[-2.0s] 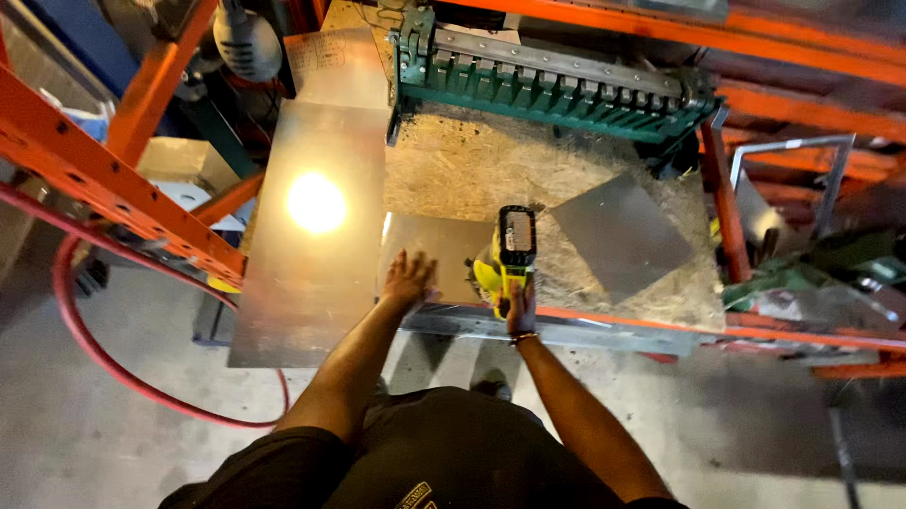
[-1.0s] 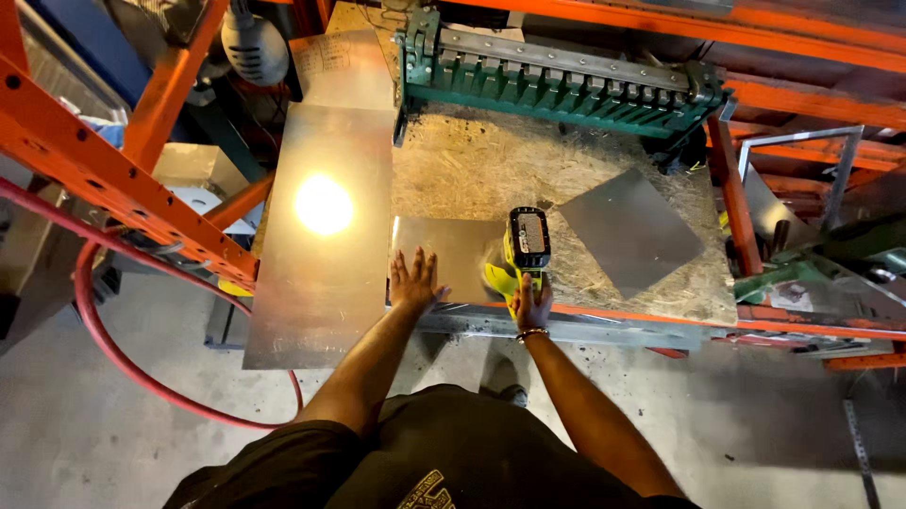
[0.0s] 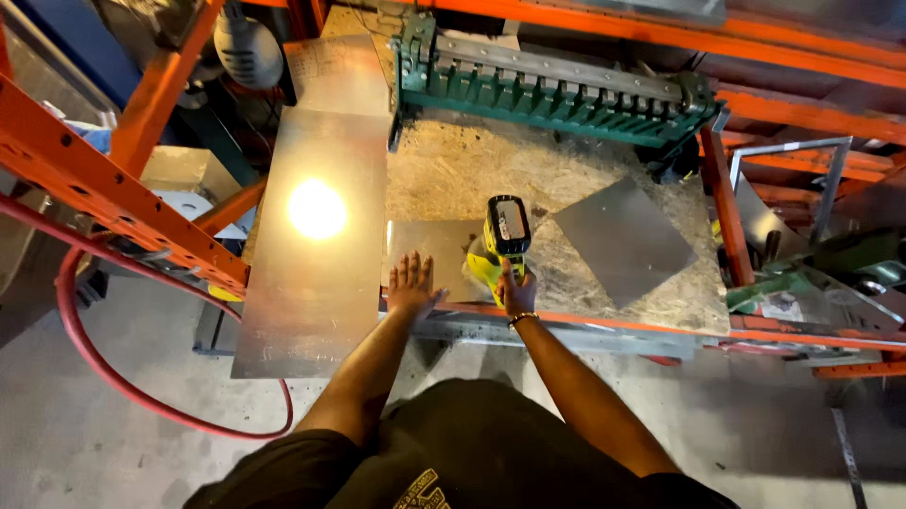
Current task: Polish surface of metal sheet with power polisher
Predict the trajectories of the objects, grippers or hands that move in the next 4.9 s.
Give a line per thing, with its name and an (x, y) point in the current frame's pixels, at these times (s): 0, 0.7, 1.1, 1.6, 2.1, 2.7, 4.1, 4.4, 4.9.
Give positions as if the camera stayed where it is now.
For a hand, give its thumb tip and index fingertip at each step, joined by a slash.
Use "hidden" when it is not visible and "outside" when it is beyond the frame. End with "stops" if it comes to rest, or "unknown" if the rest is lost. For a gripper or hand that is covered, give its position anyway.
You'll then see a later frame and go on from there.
yellow-green cordless power polisher: (501, 247) (516, 239) (515, 236) (494, 237) (484, 237) (524, 241) (531, 253) (521, 258) (529, 278)
right hand: (504, 259)/(501, 277) (512, 246)/(514, 272) (509, 241)/(509, 262) (491, 244)/(497, 254) (483, 246)/(487, 261) (516, 246)/(514, 273) (518, 259)/(519, 282) (514, 266)/(521, 288) (516, 285)/(522, 306)

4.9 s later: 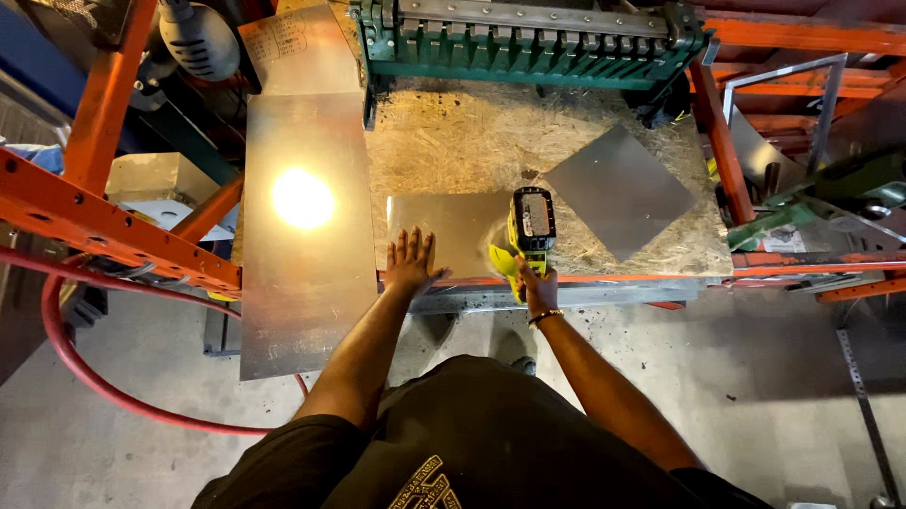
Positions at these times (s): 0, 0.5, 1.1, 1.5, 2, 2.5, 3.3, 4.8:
yellow-green cordless power polisher: (525, 243) (496, 246) (507, 238) (487, 240) (507, 239) (518, 228) (475, 246) (441, 206)
small rectangular metal sheet: (457, 235) (460, 236) (458, 236) (459, 235) (462, 233) (474, 235) (490, 238) (483, 226)
left hand: (447, 271)/(431, 234) (449, 270)/(434, 234) (448, 274)/(433, 234) (448, 272)/(432, 233) (423, 266)/(430, 237) (442, 274)/(445, 250) (441, 289)/(435, 234) (457, 301)/(454, 279)
right hand: (513, 253)/(522, 273) (497, 259)/(506, 279) (502, 250)/(509, 267) (488, 252)/(499, 267) (505, 250)/(512, 270) (513, 236)/(519, 258) (484, 264)/(484, 268) (436, 220)/(444, 230)

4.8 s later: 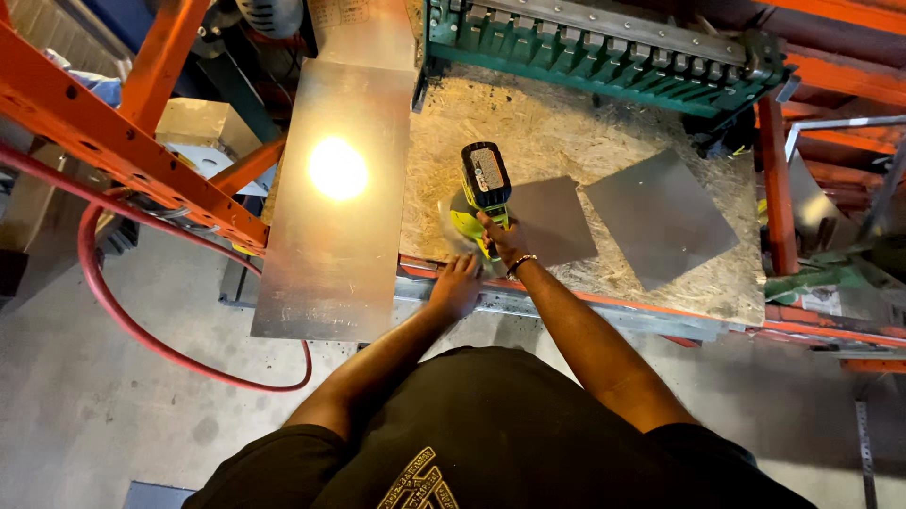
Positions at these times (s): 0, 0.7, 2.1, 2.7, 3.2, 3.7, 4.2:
yellow-green cordless power polisher: (481, 198) (462, 197) (563, 191) (583, 222) (537, 240) (539, 238) (553, 235)
left hand: (480, 296)/(480, 274) (475, 321)/(476, 266) (466, 312)/(470, 261) (468, 314)/(468, 261) (492, 325)/(483, 270) (494, 334)/(496, 296) (485, 266)/(493, 229)
right hand: (474, 211)/(479, 223) (456, 210)/(464, 228) (552, 200)/(554, 215) (575, 230)/(574, 255) (534, 252)/(538, 278) (533, 251)/(538, 274) (549, 247)/(553, 272)

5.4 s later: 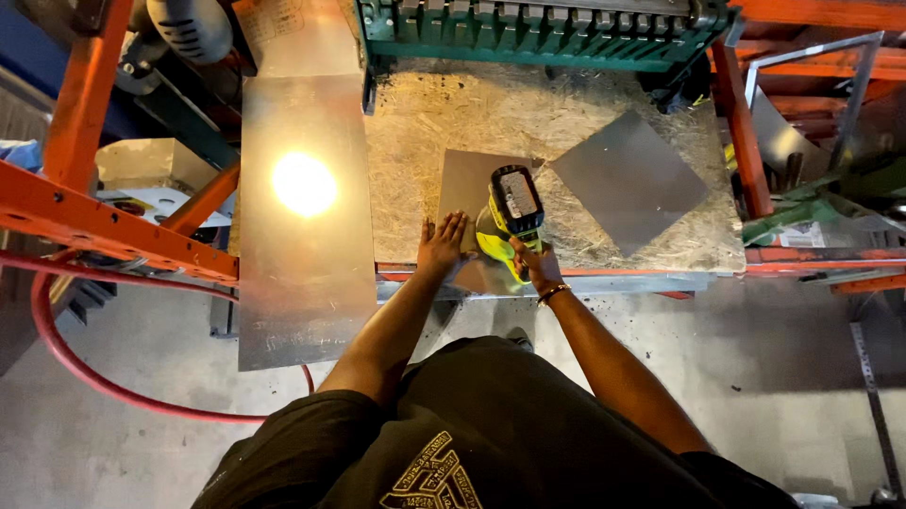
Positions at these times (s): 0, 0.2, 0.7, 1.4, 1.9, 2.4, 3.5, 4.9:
yellow-green cordless power polisher: (511, 222) (519, 229) (509, 237) (487, 244) (496, 231) (505, 200) (475, 156) (418, 172)
small rectangular metal sheet: (483, 221) (481, 217) (473, 213) (460, 211) (458, 215) (461, 217) (459, 224) (460, 230)
left hand: (470, 256)/(467, 214) (471, 254)/(463, 210) (454, 254)/(455, 211) (449, 243)/(445, 213) (444, 251)/(443, 216) (453, 267)/(447, 224) (450, 265)/(445, 233) (449, 273)/(445, 243)
right hand: (507, 234)/(516, 258) (514, 241)/(521, 264) (506, 252)/(513, 276) (491, 263)/(497, 275) (496, 244)/(502, 264) (497, 210)/(505, 237) (466, 166)/(476, 194) (410, 191)/(426, 205)

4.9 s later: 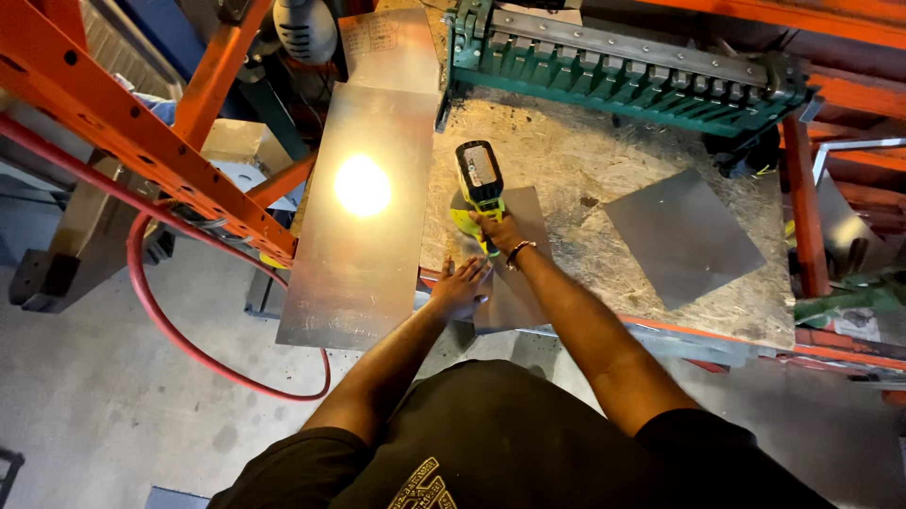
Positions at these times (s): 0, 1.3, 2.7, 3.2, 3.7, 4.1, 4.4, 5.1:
yellow-green cordless power polisher: (477, 197) (568, 198) (564, 277) (545, 282) (546, 287) (559, 285) (563, 281) (548, 280)
small rectangular metal sheet: (505, 259) (511, 261) (513, 245) (511, 234) (503, 243) (507, 255) (508, 250) (499, 258)
left hand: (487, 298)/(489, 268) (487, 298)/(491, 262) (498, 285)/(497, 247) (507, 273)/(499, 241) (499, 281)/(497, 262) (506, 279)/(517, 248) (511, 268)/(516, 240) (494, 288)/(496, 249)
right hand: (467, 213)/(479, 229) (554, 206)/(560, 232) (553, 292)/(555, 318) (540, 305)/(547, 316) (536, 304)/(542, 326) (546, 302)/(552, 324) (552, 296)/(556, 316) (538, 299)/(548, 306)

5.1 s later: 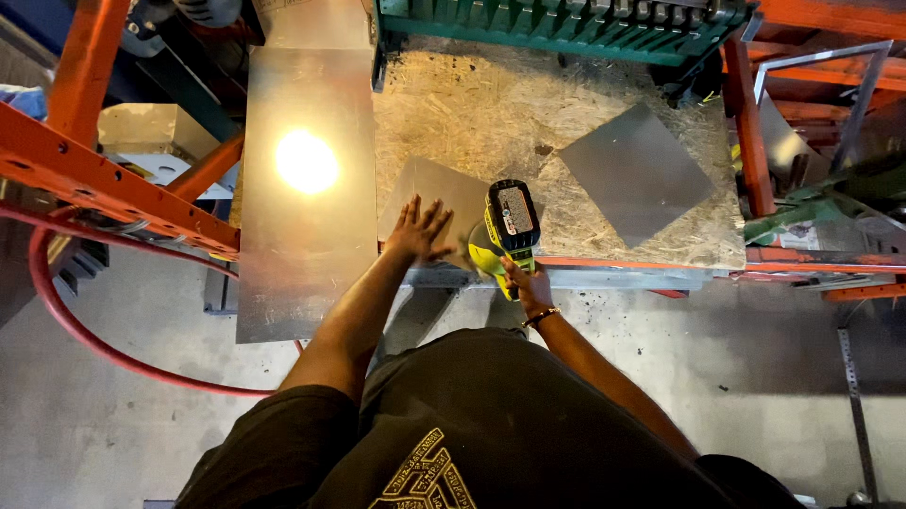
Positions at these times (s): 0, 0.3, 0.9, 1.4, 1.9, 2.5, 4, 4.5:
yellow-green cordless power polisher: (507, 236) (508, 237) (515, 230) (514, 210) (503, 208) (522, 223) (518, 174) (523, 180)
left hand: (455, 252)/(451, 211) (460, 267)/(452, 214) (435, 254)/(456, 215) (437, 249)/(455, 209) (437, 247)/(457, 205) (437, 249)/(456, 204) (433, 256)/(465, 217) (434, 259)/(469, 220)
right hand: (500, 257)/(511, 262) (502, 259)/(510, 266) (506, 249)/(512, 263) (503, 225)/(511, 246) (494, 222)/(503, 239) (510, 242)/(518, 263) (502, 184)/(515, 199) (509, 194)/(523, 190)

